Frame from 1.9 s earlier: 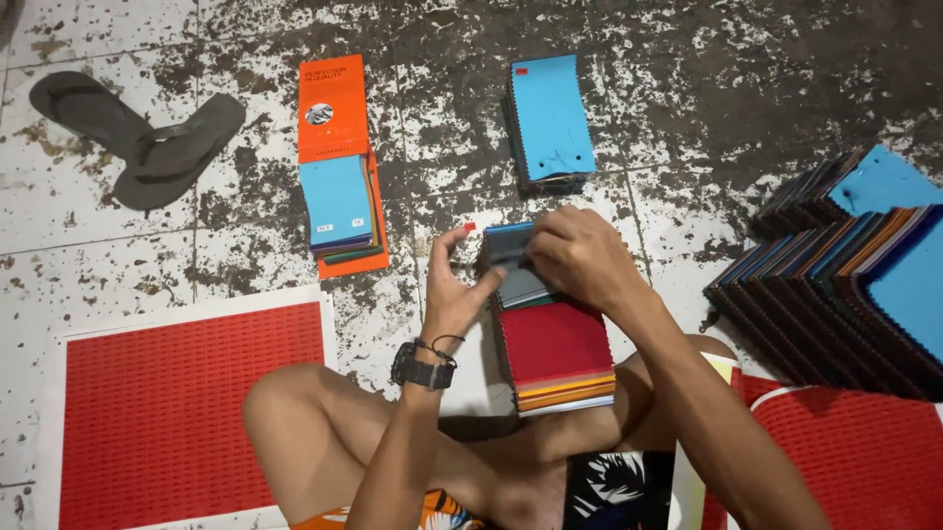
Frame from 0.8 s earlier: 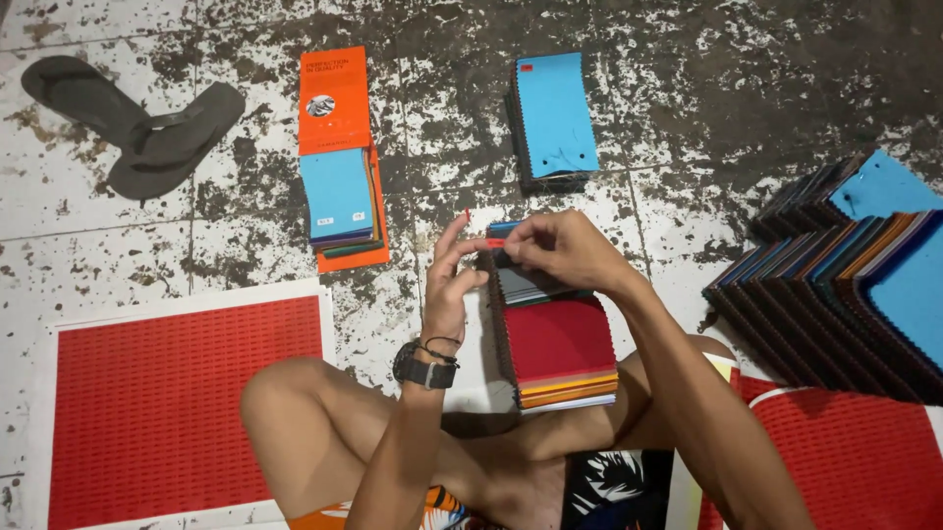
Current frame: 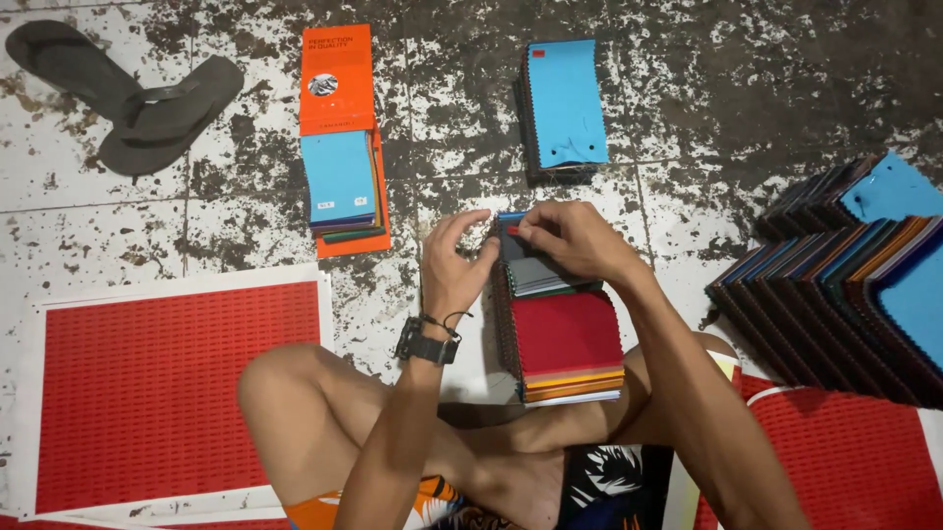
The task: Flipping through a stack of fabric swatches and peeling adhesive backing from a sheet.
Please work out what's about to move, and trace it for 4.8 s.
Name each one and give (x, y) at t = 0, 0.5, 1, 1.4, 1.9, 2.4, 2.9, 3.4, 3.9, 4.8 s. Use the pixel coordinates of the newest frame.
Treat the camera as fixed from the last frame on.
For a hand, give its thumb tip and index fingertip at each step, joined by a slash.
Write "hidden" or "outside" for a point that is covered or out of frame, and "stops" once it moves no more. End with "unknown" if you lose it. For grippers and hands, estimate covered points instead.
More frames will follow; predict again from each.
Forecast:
left hand: (493, 243)/(488, 215) (505, 234)/(488, 207) (508, 233)/(477, 195) (505, 233)/(477, 196) (462, 227)/(475, 207) (481, 230)/(472, 202) (494, 241)/(490, 221) (511, 235)/(484, 206) (513, 236)/(482, 204) (446, 222)/(450, 203)
right hand: (525, 234)/(521, 237) (521, 233)/(522, 234) (534, 221)/(540, 227) (532, 235)/(543, 238) (529, 247)/(525, 239) (529, 236)/(526, 238) (523, 235)/(522, 238) (535, 233)/(533, 222) (534, 230)/(535, 221) (534, 237)/(538, 242)

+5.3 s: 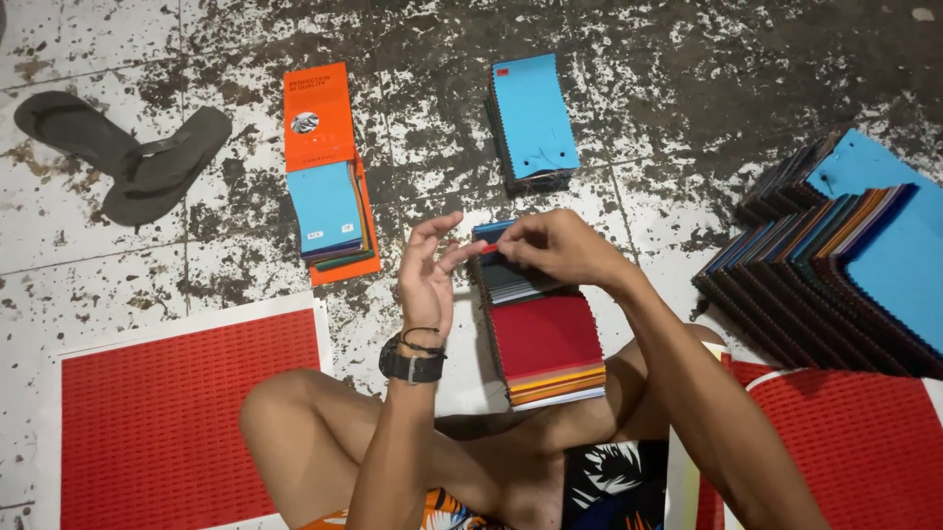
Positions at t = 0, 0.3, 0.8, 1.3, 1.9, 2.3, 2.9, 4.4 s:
left hand: (433, 238)/(449, 217) (432, 237)/(446, 219) (481, 254)/(470, 231) (492, 250)/(461, 219) (459, 237)/(437, 218) (421, 236)/(436, 213) (463, 245)/(450, 224) (456, 261)/(468, 247)
right hand: (505, 254)/(500, 253) (503, 253)/(500, 254) (502, 248)/(504, 249) (510, 245)/(513, 237) (510, 240)/(519, 240) (509, 258)/(505, 249) (509, 244)/(505, 246) (514, 233)/(518, 234)

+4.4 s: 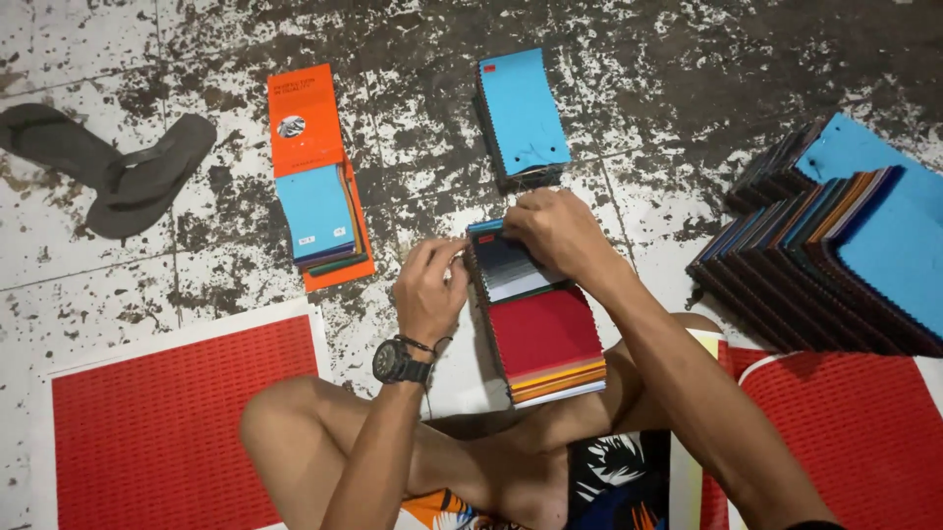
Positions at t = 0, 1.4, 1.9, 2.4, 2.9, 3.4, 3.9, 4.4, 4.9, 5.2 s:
multicolored fabric swatch stack: (536, 309) (536, 309) (537, 309) (531, 306) (539, 285) (555, 299) (548, 302) stops
red sticker sheet with yellow backing: (832, 434) (832, 434) (832, 434) (832, 434) (832, 434) (861, 460) (838, 453) (838, 448) (844, 448) (848, 447)
left hand: (453, 260)/(465, 245) (487, 261)/(481, 254) (479, 270)/(486, 248) (495, 292)/(495, 260) (529, 335)/(535, 291) (552, 334)/(544, 292) (557, 315)/(542, 284) (692, 436)/(719, 403) (698, 423)/(703, 394) (705, 412)/(705, 402)
right hand: (510, 229)/(514, 230) (535, 290)/(489, 215) (561, 295)/(536, 272) (525, 374)/(534, 322) (548, 351)/(535, 316) (737, 423)/(724, 399) (694, 413)/(717, 402) (696, 408)/(711, 408) (720, 414)/(733, 415) (714, 419)/(721, 402)

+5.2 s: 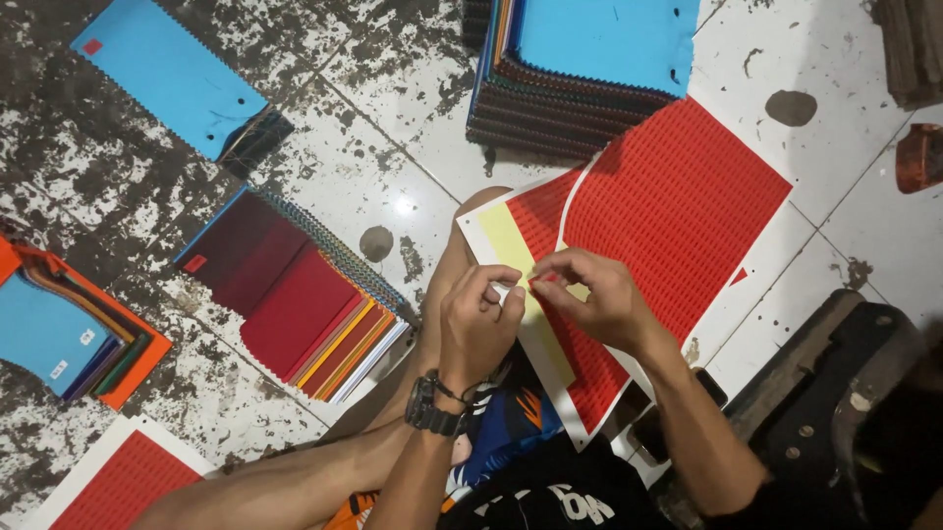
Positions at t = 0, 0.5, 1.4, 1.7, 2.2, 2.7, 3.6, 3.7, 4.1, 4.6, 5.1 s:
small red sticker: (536, 277) hidden hidden hidden hidden hidden (515, 265) hidden hidden hidden hidden
left hand: (519, 290)/(515, 280) (535, 320)/(532, 321) (533, 305)/(506, 259) (534, 313)/(499, 252) (536, 303)/(503, 254) (537, 314)/(520, 269) (527, 318)/(507, 262) (527, 316)/(504, 263) (531, 317)/(526, 274) (540, 331)/(527, 263) (541, 312)/(510, 252)
right hand: (534, 288)/(532, 268) (537, 335)/(539, 301) (528, 284)/(540, 265) (529, 281)/(540, 281) (550, 295)/(559, 281) (543, 309)/(533, 301) (539, 307)/(536, 289) (545, 298)/(550, 286) (540, 295)/(545, 280) (545, 327)/(542, 311) (561, 285)/(553, 272)

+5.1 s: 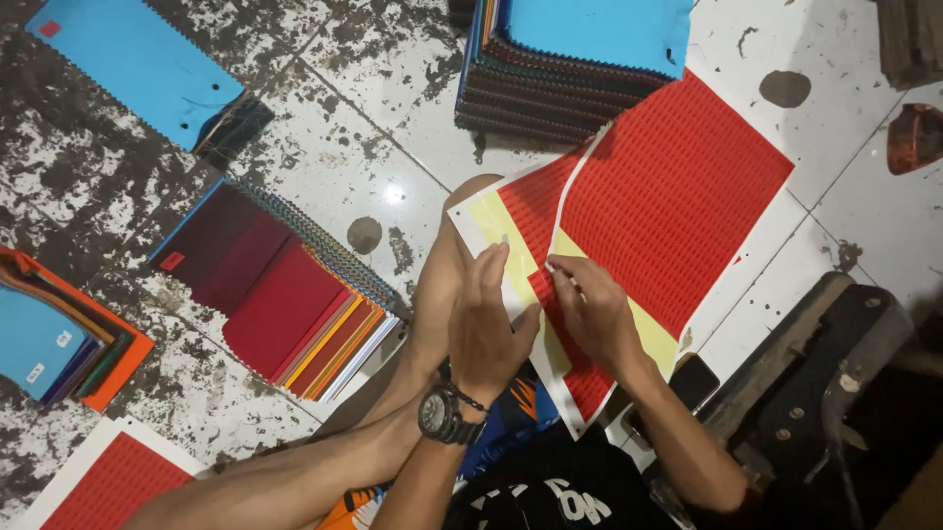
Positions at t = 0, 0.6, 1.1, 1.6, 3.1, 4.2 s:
red sticker sheet with yellow backing: (622, 234) (622, 234) (625, 235) (590, 227) stops
small red sticker: hidden hidden hidden hidden (109, 288) (135, 271)
left hand: (534, 303)/(502, 243) (533, 296)/(501, 247) (538, 299)/(497, 244) (456, 314)/(401, 267) (148, 302)/(111, 287) (205, 278)/(129, 265)
right hand: (554, 275)/(546, 262) (527, 279)/(539, 274) (535, 288)/(539, 270) (496, 302)/(472, 259) (242, 260)/(241, 261) (227, 232)/(207, 225)

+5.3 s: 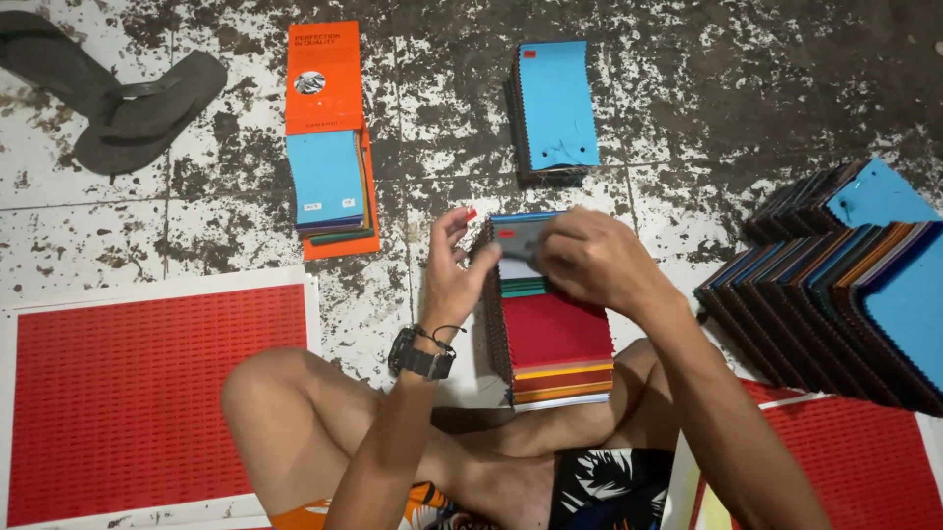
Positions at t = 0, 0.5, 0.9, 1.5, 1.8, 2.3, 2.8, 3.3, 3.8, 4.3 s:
left hand: (499, 248)/(463, 208) (506, 263)/(468, 211) (507, 263)/(466, 212) (512, 260)/(467, 212) (511, 265)/(465, 216) (513, 262)/(467, 216) (513, 264)/(467, 215) (508, 254)/(465, 214) (450, 234)/(480, 226) (455, 237)/(492, 233)
right hand: (539, 261)/(547, 265) (534, 231)/(544, 235) (538, 243)/(554, 254) (542, 234)/(540, 223) (543, 231)/(552, 240) (540, 236)/(540, 231) (539, 225)/(551, 233) (554, 294)/(560, 290) (516, 240)/(510, 233) (512, 248)/(508, 243)

